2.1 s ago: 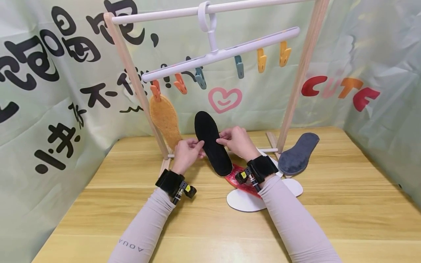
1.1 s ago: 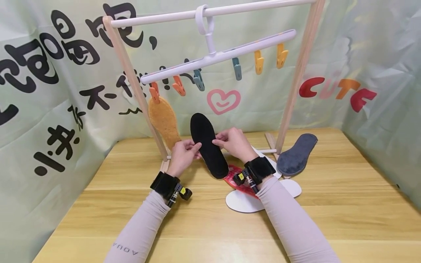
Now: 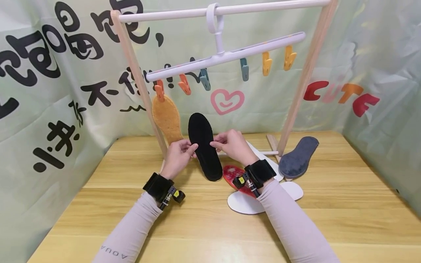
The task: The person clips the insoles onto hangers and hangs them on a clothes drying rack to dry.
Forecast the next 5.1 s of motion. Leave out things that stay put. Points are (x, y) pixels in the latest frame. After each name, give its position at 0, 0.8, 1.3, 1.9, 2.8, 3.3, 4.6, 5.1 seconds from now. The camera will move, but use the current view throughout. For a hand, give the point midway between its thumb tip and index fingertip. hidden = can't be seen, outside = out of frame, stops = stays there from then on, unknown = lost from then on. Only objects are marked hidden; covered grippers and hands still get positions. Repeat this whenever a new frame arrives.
black insole: (205, 146) (199, 143) (197, 141) (196, 139) (194, 136) stops
left hand: (199, 148) (194, 145) (192, 143) (190, 141) (188, 139) stops
right hand: (214, 144) (207, 123) (198, 107) (190, 90) (179, 81) (178, 82) stops

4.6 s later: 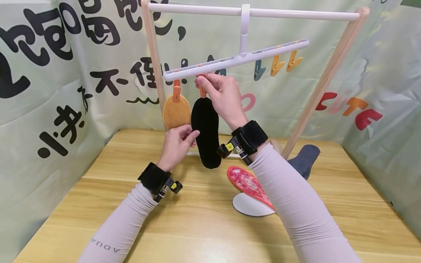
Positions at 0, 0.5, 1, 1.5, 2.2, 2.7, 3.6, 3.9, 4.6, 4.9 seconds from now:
black insole: (207, 133) (207, 132) (208, 133) (208, 131) (208, 131) (208, 131) (209, 129) (209, 128) stops
right hand: (200, 80) (200, 81) (200, 82) (200, 82) (200, 84) (199, 84) (203, 85) (205, 87) (208, 94) (213, 99)

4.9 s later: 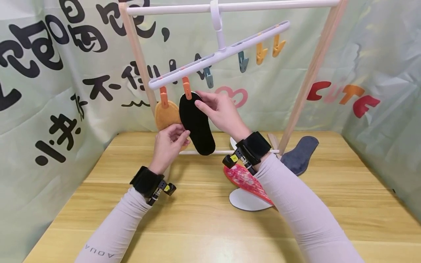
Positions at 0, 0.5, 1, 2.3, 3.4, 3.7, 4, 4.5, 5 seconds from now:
white textured insole: (234, 143) (234, 143) (234, 143) (234, 143) (234, 143) (234, 143) (234, 143) (268, 154) (269, 154)
left hand: (192, 132) (194, 136) (198, 142) (222, 150) (242, 154) (245, 156) (246, 157) (246, 160) (247, 162)
right hand: (198, 97) (206, 105) (213, 114) (241, 130) (255, 137) (259, 140) (260, 144) (261, 152) (262, 155)

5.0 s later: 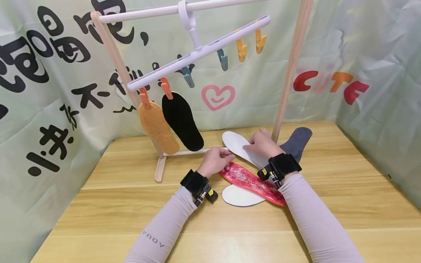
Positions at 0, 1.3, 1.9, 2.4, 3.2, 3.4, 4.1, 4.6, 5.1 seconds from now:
white textured insole: (245, 150) (241, 148) (238, 148) (237, 147) (234, 146) (233, 146) (229, 144) (226, 144) (225, 143)
left hand: (238, 158) (234, 152) (232, 151) (231, 149) (228, 146) (227, 146) (226, 144) stops
right hand: (252, 150) (246, 147) (245, 143) (245, 141) (242, 138) (241, 138) (239, 137) stops

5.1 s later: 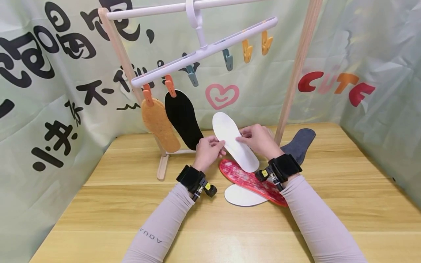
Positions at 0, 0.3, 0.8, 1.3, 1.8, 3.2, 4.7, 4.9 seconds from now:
white textured insole: (234, 142) (234, 142) (234, 142) (232, 140) (230, 140) (224, 139) (217, 138) (216, 138)
left hand: (228, 144) (228, 144) (228, 144) (226, 143) (224, 142) (219, 141) (212, 138) (211, 138)
right hand: (241, 137) (241, 137) (241, 136) (240, 136) (238, 136) (233, 137) (227, 141) (226, 141)

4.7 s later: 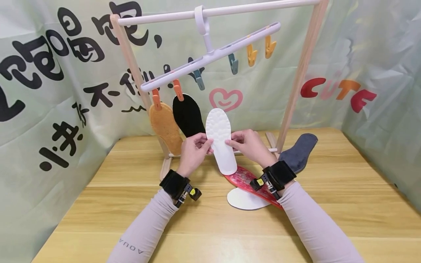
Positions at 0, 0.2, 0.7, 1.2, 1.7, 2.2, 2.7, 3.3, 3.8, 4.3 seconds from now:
white textured insole: (221, 141) (220, 141) (217, 138) (215, 135) (212, 134) (210, 132) (206, 128) (203, 126) stops
left hand: (216, 141) (215, 141) (213, 139) (211, 136) (208, 135) (206, 134) (202, 129) (198, 127) (198, 129) (196, 126)
right hand: (230, 144) (230, 144) (227, 140) (222, 120) (207, 89) (197, 79) (193, 78) (190, 76) stops

